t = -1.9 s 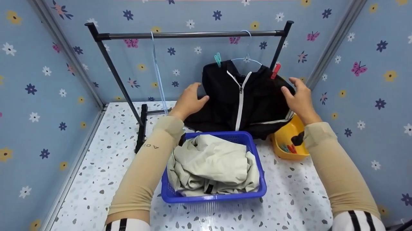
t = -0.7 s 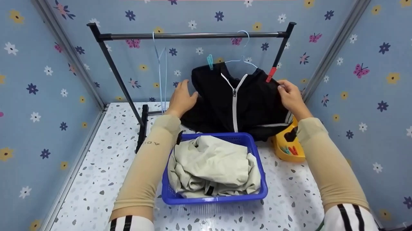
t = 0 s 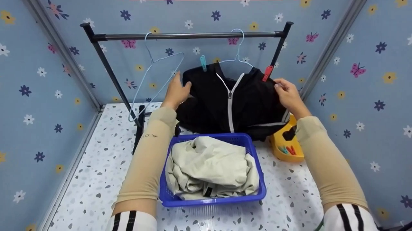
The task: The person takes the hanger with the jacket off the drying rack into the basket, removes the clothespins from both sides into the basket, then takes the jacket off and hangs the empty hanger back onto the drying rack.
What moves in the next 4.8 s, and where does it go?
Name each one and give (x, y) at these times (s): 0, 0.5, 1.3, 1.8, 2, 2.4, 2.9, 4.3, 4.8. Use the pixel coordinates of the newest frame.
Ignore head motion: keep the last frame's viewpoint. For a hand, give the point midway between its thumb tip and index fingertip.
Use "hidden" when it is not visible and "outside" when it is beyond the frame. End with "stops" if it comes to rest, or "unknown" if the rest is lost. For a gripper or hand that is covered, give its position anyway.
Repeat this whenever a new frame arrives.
black zip jacket: (232, 103) (231, 102) (231, 95) (230, 92) (227, 94) (222, 100) (219, 114) (212, 139) (212, 139)
light blue wire hanger: (237, 59) (237, 58) (239, 44) (236, 41) (230, 44) (224, 51) (222, 73) (209, 131) (210, 132)
left hand: (180, 74) (182, 75) (180, 61) (173, 61) (166, 65) (157, 73) (153, 98) (159, 150) (164, 149)
right hand: (269, 81) (270, 79) (274, 68) (276, 66) (273, 68) (271, 75) (269, 96) (247, 144) (244, 139)

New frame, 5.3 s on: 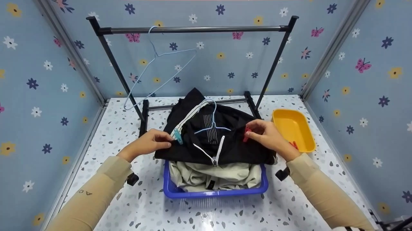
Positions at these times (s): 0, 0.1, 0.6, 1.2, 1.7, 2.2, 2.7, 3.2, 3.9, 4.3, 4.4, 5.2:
red clothespin: (247, 134) (246, 134) (247, 134) (262, 120) (278, 109) (285, 113) (285, 124) (281, 131) hidden hidden hidden (280, 137)
right hand: (241, 128) (241, 130) (244, 128) (258, 113) (271, 104) (279, 109) (280, 119) (276, 127) (274, 132) (274, 133) (275, 132) (285, 111)

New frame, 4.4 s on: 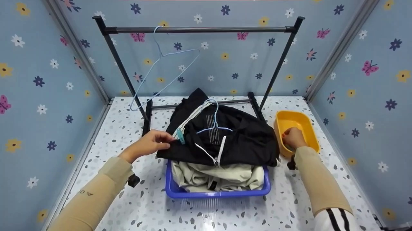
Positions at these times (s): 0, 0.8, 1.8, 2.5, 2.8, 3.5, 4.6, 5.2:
black zip jacket: (218, 134) (218, 134) (218, 134) (219, 134) (218, 134) (216, 140) (213, 145) (212, 147)
right hand: (278, 134) (289, 113) (260, 105) (238, 109) (225, 110) (197, 117) (175, 128) (174, 132)

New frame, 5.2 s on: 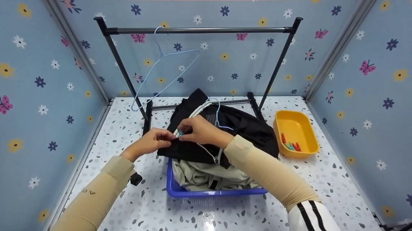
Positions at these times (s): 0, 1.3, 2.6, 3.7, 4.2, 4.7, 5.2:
black zip jacket: (212, 146) (216, 140) (219, 133) stops
teal clothespin: (180, 133) (197, 118) (246, 108) (281, 109) (289, 116) (290, 121) (290, 131)
right hand: (175, 132) (191, 117) (239, 106) (272, 106) (282, 110) (283, 115) (285, 126)

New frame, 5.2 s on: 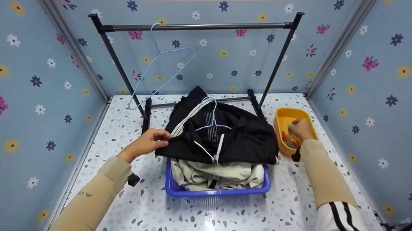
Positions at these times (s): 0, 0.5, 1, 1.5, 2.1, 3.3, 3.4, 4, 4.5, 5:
right hand: (286, 123) (283, 129) (285, 124) (286, 114) (284, 110) (258, 106) (255, 106) (235, 108) (218, 112) (209, 119)

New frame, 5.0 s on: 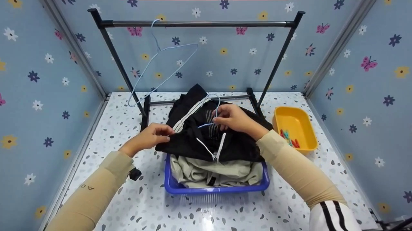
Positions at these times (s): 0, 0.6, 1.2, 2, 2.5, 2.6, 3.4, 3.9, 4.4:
black zip jacket: (216, 133) (216, 134) (215, 135) (216, 128) (218, 124) (218, 125) (220, 125) (219, 125) (216, 125)
light blue wire hanger: (216, 121) (214, 123) (214, 124) (232, 116) (244, 110) (245, 108) (233, 101) (215, 97) (202, 90)
left hand: (168, 134) (184, 129) (190, 128) (181, 125) (179, 122) (179, 122) (186, 125) (189, 128) (192, 130)
right hand: (209, 117) (209, 120) (209, 120) (228, 111) (241, 106) (243, 106) (233, 95) (214, 88) (200, 82)

